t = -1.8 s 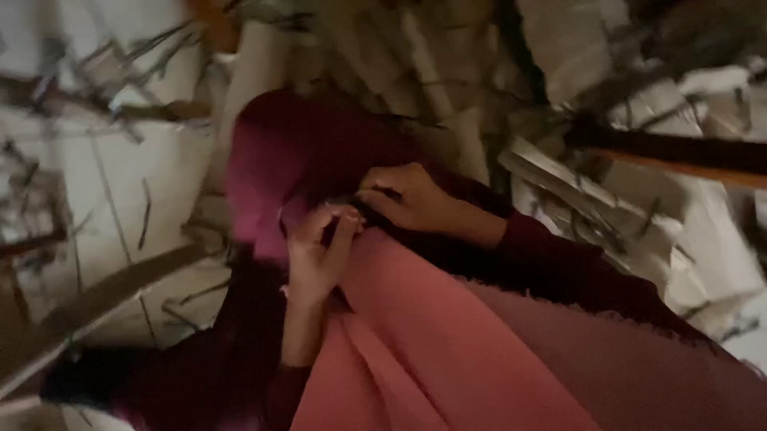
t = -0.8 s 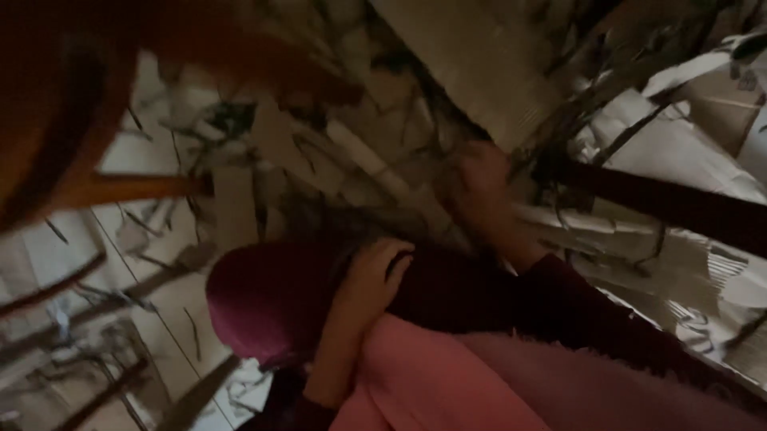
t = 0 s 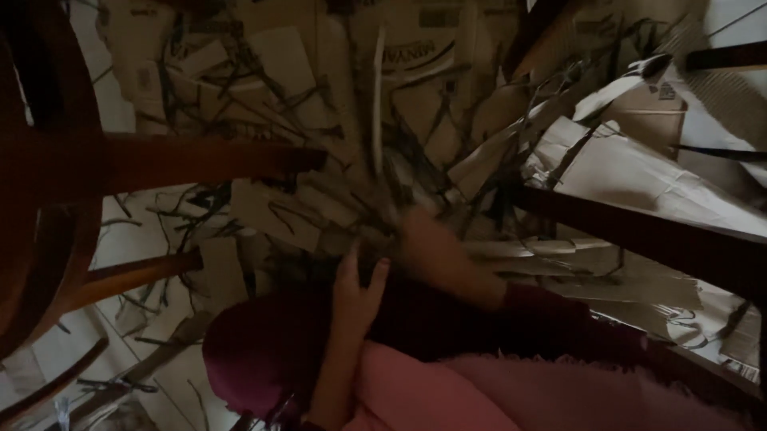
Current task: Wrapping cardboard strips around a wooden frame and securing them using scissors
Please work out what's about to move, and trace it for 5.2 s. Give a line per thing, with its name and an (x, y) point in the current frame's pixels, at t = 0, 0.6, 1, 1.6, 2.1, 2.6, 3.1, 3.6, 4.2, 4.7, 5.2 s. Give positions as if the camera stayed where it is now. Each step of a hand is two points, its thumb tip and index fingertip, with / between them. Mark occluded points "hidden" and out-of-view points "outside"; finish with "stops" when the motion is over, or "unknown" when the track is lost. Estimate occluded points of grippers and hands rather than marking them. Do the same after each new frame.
long flat cardboard strip: (381, 132) (321, 193) (332, 190) (360, 161) stops
dark plastic tying string: hidden (381, 145) (395, 135) outside outside outside outside outside outside outside outside
left hand: (385, 257)/(359, 241) (358, 266)/(364, 268) (352, 280)/(331, 256) (255, 414)/(222, 407) outside outside outside outside outside outside outside
right hand: (394, 243)/(406, 232) (377, 186)/(403, 147) (410, 171)/(412, 162) outside outside (237, 376)/(248, 369) outside outside outside (212, 403)/(211, 398) outside

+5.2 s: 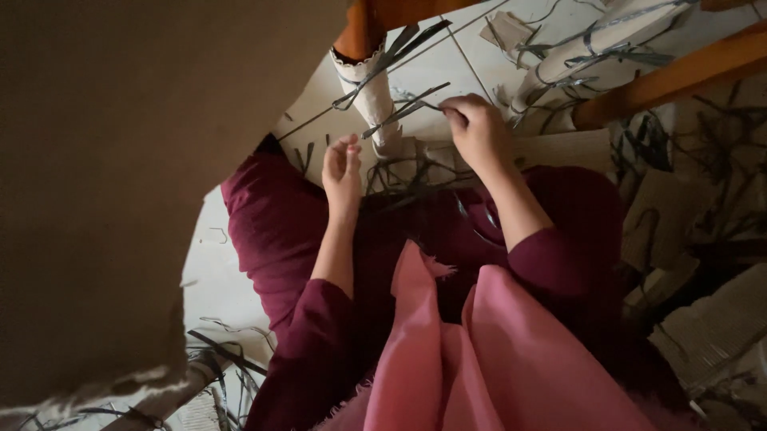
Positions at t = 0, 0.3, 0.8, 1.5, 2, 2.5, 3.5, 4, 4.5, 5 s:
dark plastic tying string: (407, 108) (395, 118) (384, 134) (395, 169) (400, 170) (404, 161) (386, 164) (390, 174) (383, 167) (391, 168)
left hand: (352, 147)/(353, 141) (346, 138)/(334, 129) (332, 155)/(339, 150) (392, 184)/(394, 182) (401, 177)/(404, 170) (389, 170)/(393, 166) (380, 173)/(374, 150) (380, 173)/(385, 175) (346, 163)/(355, 163) (365, 196)/(365, 201)
right hand: (446, 111)/(441, 108) (424, 111)/(417, 109) (417, 139)/(412, 135) (414, 175)/(414, 178) (397, 196)/(399, 197) (421, 155)/(420, 140) (410, 177)/(397, 178) (394, 181)/(392, 176) (397, 171)/(401, 173) (404, 161)/(411, 173)

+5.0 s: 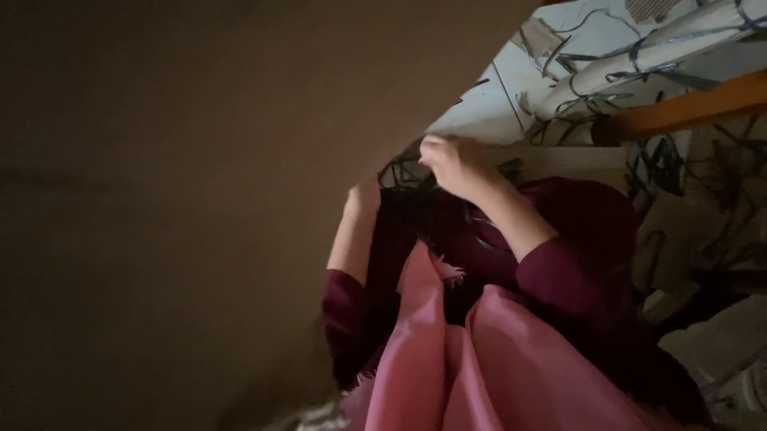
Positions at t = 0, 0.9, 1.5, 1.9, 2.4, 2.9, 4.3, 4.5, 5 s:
dark plastic tying string: (403, 162) (418, 136) (416, 137) (416, 141) (417, 149) (412, 144) stops
left hand: (370, 187)/(369, 192) (408, 145)/(406, 145) (412, 145)/(411, 145) (409, 147)/(413, 145) (413, 148)/(410, 146) (411, 150)/(411, 146) (409, 152)/(410, 153) stops
right hand: (423, 156)/(428, 168) (429, 147)/(441, 153) (396, 184)/(400, 188) (428, 140)/(429, 125) (427, 158)/(428, 155) (414, 147)/(419, 141) (405, 146)/(412, 144) (411, 148)/(414, 140) (415, 146)/(418, 137)

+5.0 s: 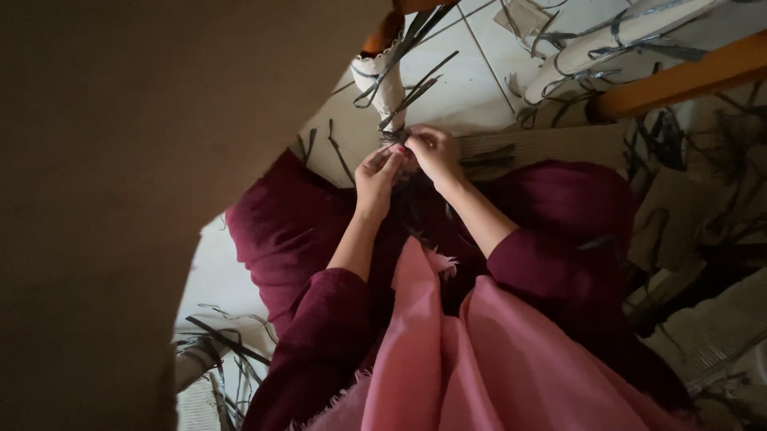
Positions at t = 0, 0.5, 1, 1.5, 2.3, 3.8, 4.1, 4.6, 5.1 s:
wooden chair with cardboard-wrapped legs: (386, 42) (386, 42) (386, 42) (386, 42) (386, 42) (386, 42) outside outside outside
dark plastic tying string: (397, 138) (396, 140) (402, 146) (389, 151) (390, 146) (434, 174) stops
left hand: (401, 148)/(399, 145) (394, 150)/(396, 151) (384, 158)/(389, 170) (383, 163)/(390, 163) (392, 174)/(398, 177) (399, 115)/(361, 90) (421, 74)/(405, 70) (403, 77)/(392, 80) (406, 77)/(395, 86)
right hand: (405, 138)/(407, 128) (412, 138)/(406, 130) (416, 128)/(411, 127) (402, 141)/(404, 144) (386, 122)/(385, 137) (448, 107)/(440, 101) (415, 130)/(423, 104) (536, 61)/(596, 58) (527, 33)/(537, 38)

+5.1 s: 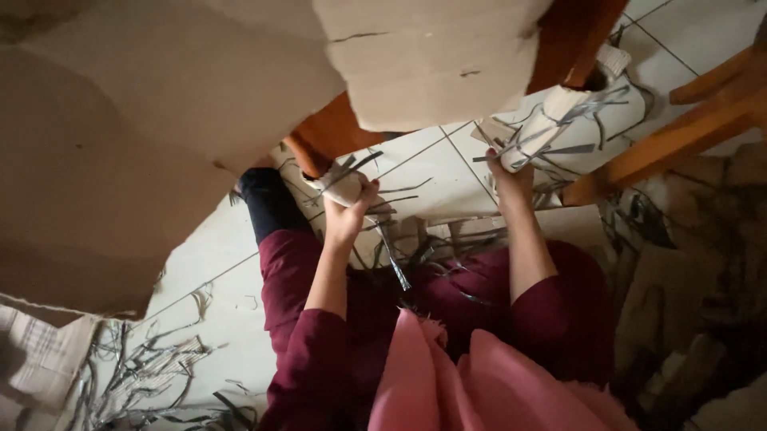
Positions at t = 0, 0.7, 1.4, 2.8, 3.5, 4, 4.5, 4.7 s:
wooden chair with cardboard-wrapped legs: (401, 84) (360, 99) (348, 111) (342, 60) (413, 63) (446, 77) (388, 96) (385, 95)
left hand: (379, 185)/(371, 191) (348, 203)/(342, 210) (355, 209)/(348, 216) (484, 162)/(459, 149) (360, 182)/(311, 173) (374, 179)/(363, 168) (357, 195)/(341, 188) (352, 193)/(337, 187)
right hand: (486, 147)/(499, 148) (448, 148)/(458, 143) (437, 159)/(471, 142) (449, 210)/(462, 198) (476, 194)/(492, 185) (483, 195)/(496, 181) (466, 188)/(472, 172) (465, 185)/(470, 170)

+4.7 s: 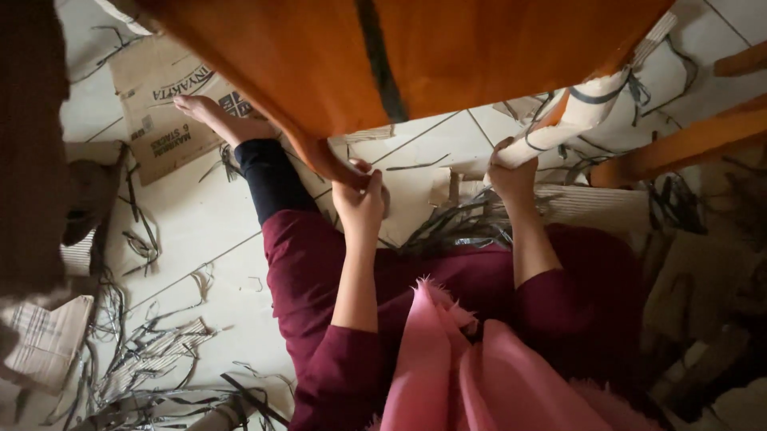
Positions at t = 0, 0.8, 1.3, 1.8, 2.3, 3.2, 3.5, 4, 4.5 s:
wooden chair with cardboard-wrapped legs: (413, 60) (359, 96) (348, 96) (359, 99) (380, 100) (365, 77) (398, 88) (436, 83) (436, 83)
corrugated cardboard strip with folded end: (551, 204) (551, 204) (551, 204) (551, 204) (546, 204) (466, 230) (465, 225) (458, 228) (443, 236)
bundle of dark plastic strings: (461, 223) (479, 223) (476, 216) (486, 226) (486, 226) (486, 226) hidden hidden hidden
left hand: (376, 175)/(360, 168) (438, 264)/(439, 239) (465, 220)/(450, 211) (471, 205)/(461, 209) (466, 198)/(453, 201) (432, 262)/(428, 252) (433, 259)/(430, 249) (430, 248)/(423, 240) (427, 255)/(421, 246)
right hand: (492, 163)/(499, 146) (521, 199)/(535, 176) (486, 147)/(497, 160) (496, 141)/(505, 151) (499, 142)/(508, 151) (498, 136)/(509, 145) (499, 146)/(514, 150) (494, 206)/(513, 205) (469, 214)/(470, 213)

